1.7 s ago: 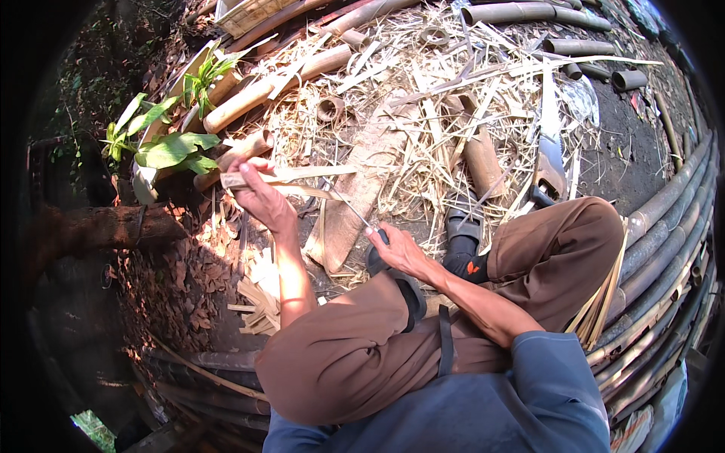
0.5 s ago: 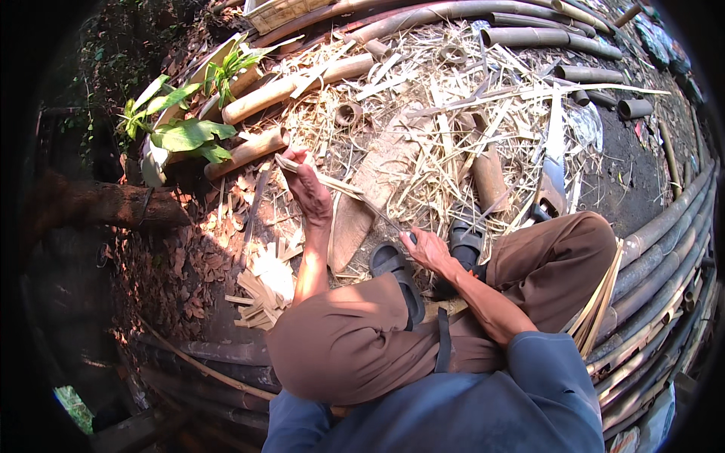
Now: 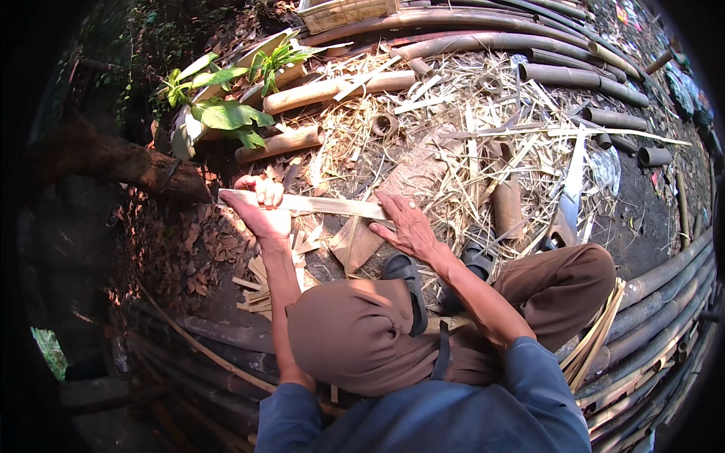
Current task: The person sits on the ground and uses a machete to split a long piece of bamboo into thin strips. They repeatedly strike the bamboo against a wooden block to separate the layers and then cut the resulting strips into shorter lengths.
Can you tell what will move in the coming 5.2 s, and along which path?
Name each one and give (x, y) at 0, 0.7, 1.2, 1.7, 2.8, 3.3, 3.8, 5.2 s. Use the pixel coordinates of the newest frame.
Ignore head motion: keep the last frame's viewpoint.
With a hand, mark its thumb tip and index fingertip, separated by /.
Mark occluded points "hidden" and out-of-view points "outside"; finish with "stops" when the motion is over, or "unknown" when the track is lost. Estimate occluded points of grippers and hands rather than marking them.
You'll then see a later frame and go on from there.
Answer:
split bamboo strips: (308, 204) (329, 218) (340, 216) (310, 226) (305, 423) (297, 418) hidden hidden
left hand: (216, 192)/(247, 180) (251, 178)/(276, 175) (282, 163)/(308, 168) (335, 227)/(337, 225) (320, 412)/(316, 419) (312, 415)/(305, 418) (261, 282)/(258, 277) (446, 176)/(437, 164)
right hand: (378, 223)/(387, 205) (395, 253)/(401, 265) (388, 261)/(396, 281) (388, 237)/(396, 242) (444, 222)/(445, 222) (437, 233)/(437, 228) (612, 256)/(599, 244) (528, 80)/(537, 70)

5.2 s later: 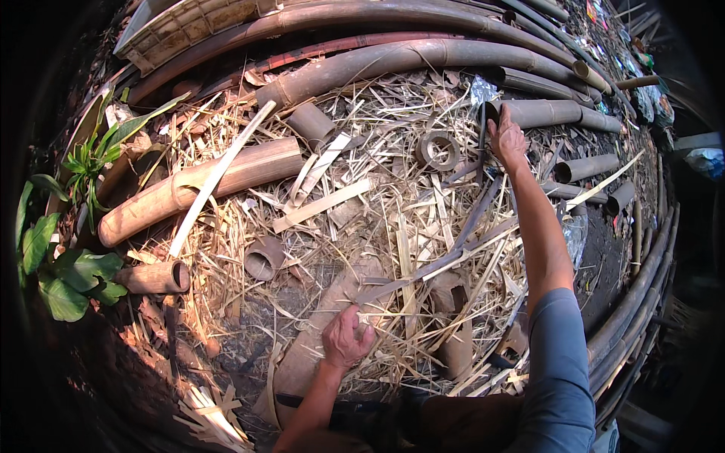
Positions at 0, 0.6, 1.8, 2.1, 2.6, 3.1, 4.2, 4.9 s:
thick brown bamboo tube: (555, 113) (593, 134) (253, 339) (237, 346) (375, 320) (400, 311) (396, 325) (386, 319)
long thin grey bamboo sliver: (425, 271) (425, 271) (425, 271) (425, 271) (425, 271) (437, 249) (429, 153) (429, 153)
left hand: (372, 325)/(357, 306) (370, 314)/(363, 301) (210, 365)/(233, 331) (263, 393)/(225, 355) (357, 358)/(374, 342) (380, 337)/(394, 318) (345, 365)/(325, 345) outside
right hand: (494, 121)/(509, 105) (619, 164)/(618, 159) (404, 429)/(387, 418) (413, 447)/(395, 434) (400, 429)/(386, 418) (498, 262)/(493, 238) (511, 342)/(506, 329) (417, 394)/(410, 382)

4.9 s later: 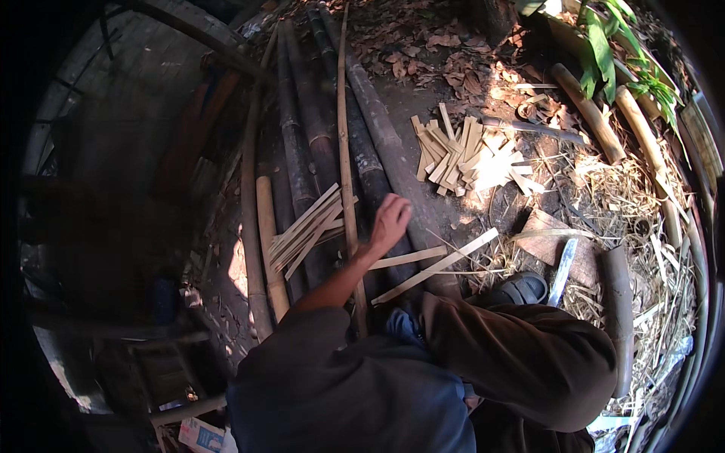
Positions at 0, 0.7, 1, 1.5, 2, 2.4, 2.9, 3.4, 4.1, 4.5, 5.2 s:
flat bamboo slat: (302, 219) (302, 219) (304, 222) (295, 216) (561, 242) (622, 303) (619, 288) (613, 297) (641, 345) (641, 345) (625, 307)
left hand: (413, 214)/(413, 209) (328, 236)/(323, 226) (317, 228)/(313, 221) (311, 216)/(304, 209) (559, 261)/(574, 255) (611, 262)/(620, 238) (609, 242)/(606, 234) (611, 231)/(603, 218) unknown
right hand: (584, 347)/(581, 341) (555, 352)/(554, 348) (550, 358)/(549, 354) (540, 369)/(541, 365) (586, 319)/(609, 306) (612, 355)/(624, 351) (624, 342)/(631, 337) (592, 369)/(605, 371) (544, 408)/(555, 408) (554, 419)/(555, 424) (543, 446)/(549, 444)

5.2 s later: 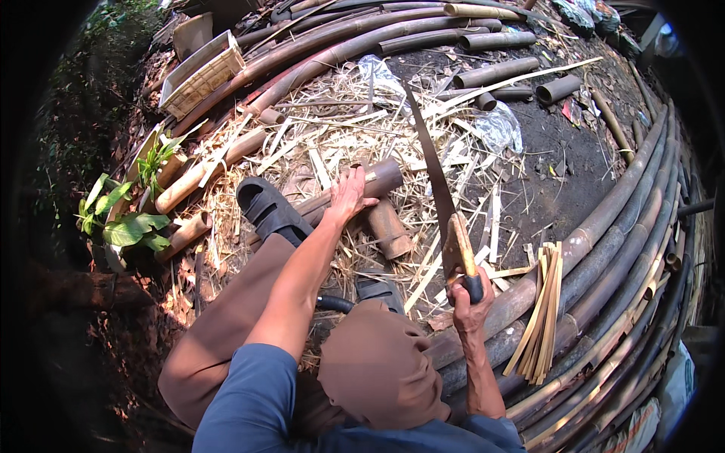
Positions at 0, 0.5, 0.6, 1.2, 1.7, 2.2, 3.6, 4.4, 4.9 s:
hand saw with wooden handle: (441, 198) (401, 187) (400, 185) (408, 227) (411, 238) (404, 230) (404, 235) (394, 212) (397, 219)
left hand: (376, 203)/(360, 167) (389, 201)/(370, 161) (393, 201)/(369, 159) (391, 201)/(375, 171) (388, 200)/(373, 172) stops
right hand: (459, 286)/(460, 273) (424, 250)/(435, 229) (421, 248)/(432, 228) (436, 280)/(443, 254) (442, 290)/(446, 264) (432, 291)/(440, 266) (433, 302)/(441, 277) (423, 272)/(430, 250) (424, 284)/(433, 261)

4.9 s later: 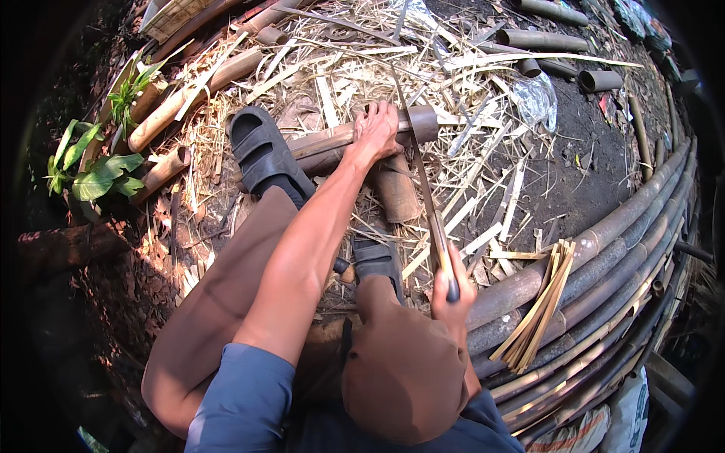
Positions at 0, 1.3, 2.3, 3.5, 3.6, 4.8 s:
hand saw with wooden handle: (426, 190) (416, 117) (412, 122) (425, 210) (410, 164) (412, 188)
right hand: (440, 270)/(454, 243) (421, 179)/(434, 158) (418, 189)/(431, 167) (432, 280)/(447, 257) (423, 221)/(437, 200) (422, 254)/(437, 230)

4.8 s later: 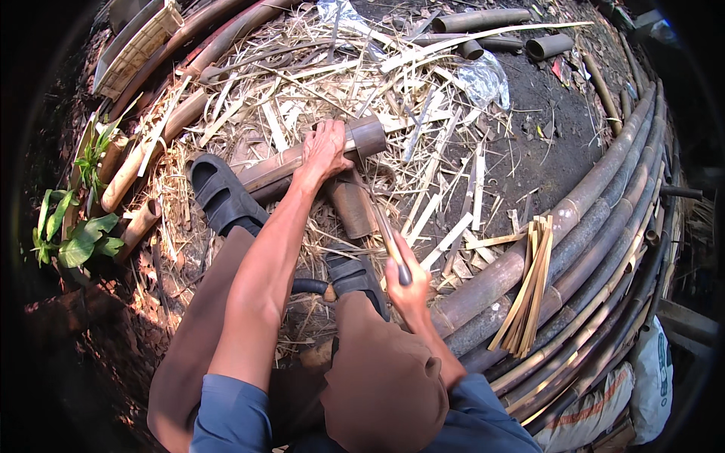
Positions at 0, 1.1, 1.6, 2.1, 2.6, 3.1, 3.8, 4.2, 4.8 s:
thick brown bamboo tube: (292, 166) (297, 160) (295, 163) (292, 163) (291, 161) (288, 163) (291, 165) (286, 164) (275, 160)
hand saw with wooden handle: (369, 198) (396, 236) (384, 213) (384, 211) (378, 212) (371, 199) (359, 144) (367, 153) (414, 170)
left hand: (349, 163)/(342, 130) (351, 159)/(343, 123) (351, 159)/(343, 124) (349, 162)/(341, 126) (348, 160)/(341, 125) (347, 162)/(339, 124) (351, 165)/(345, 127) (350, 164)/(344, 124) (327, 149)/(315, 95)
right hand: (392, 262)/(403, 235) (407, 299)/(416, 275) (402, 280)/(412, 255) (398, 269)/(405, 246) (393, 266)/(401, 242) (391, 259)/(399, 236) (388, 227)/(396, 206) (387, 224)/(397, 203) (416, 253)/(432, 229)

